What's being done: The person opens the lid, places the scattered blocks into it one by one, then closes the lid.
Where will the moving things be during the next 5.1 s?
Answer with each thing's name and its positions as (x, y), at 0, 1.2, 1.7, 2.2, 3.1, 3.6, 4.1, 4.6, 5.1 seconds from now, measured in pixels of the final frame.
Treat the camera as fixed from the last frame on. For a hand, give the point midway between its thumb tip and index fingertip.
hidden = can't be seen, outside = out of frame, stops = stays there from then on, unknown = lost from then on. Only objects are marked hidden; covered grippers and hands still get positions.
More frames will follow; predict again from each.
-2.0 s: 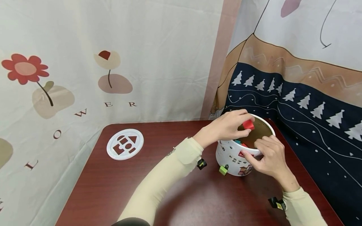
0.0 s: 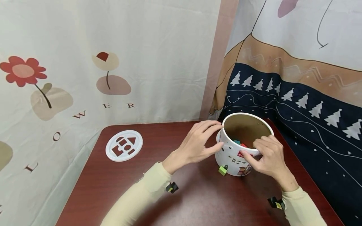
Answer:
lime green block: (223, 171) (223, 171) (223, 170) (219, 171) (202, 161) (198, 142) (212, 125) (235, 123) (247, 126)
left hand: (219, 136) (217, 171) (218, 173) (215, 172) (198, 162) (194, 143) (208, 126) (232, 123) (245, 127)

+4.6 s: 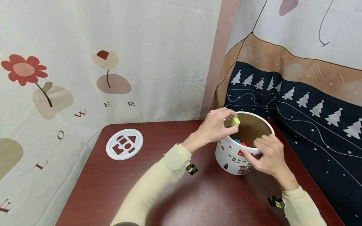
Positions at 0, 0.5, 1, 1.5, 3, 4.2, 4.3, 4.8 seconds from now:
lime green block: (235, 122) (247, 125) hidden hidden hidden hidden hidden hidden
white shape-sorter lid: (124, 144) (124, 144) (124, 144) (124, 144) (124, 144) (123, 143) (125, 140) (152, 122)
left hand: (232, 122) (245, 126) (252, 124) (242, 123) (127, 152) (125, 153) (126, 151) (152, 135)

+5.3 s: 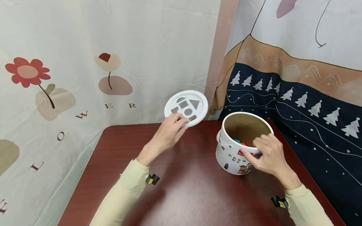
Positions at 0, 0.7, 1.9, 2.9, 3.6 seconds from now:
white shape-sorter lid: (186, 108) (225, 111) (249, 129) (249, 130) hidden
left hand: (183, 125) (219, 129) (243, 145) (230, 125) unknown
right hand: (247, 152) (257, 136) (261, 131) (258, 131) unknown

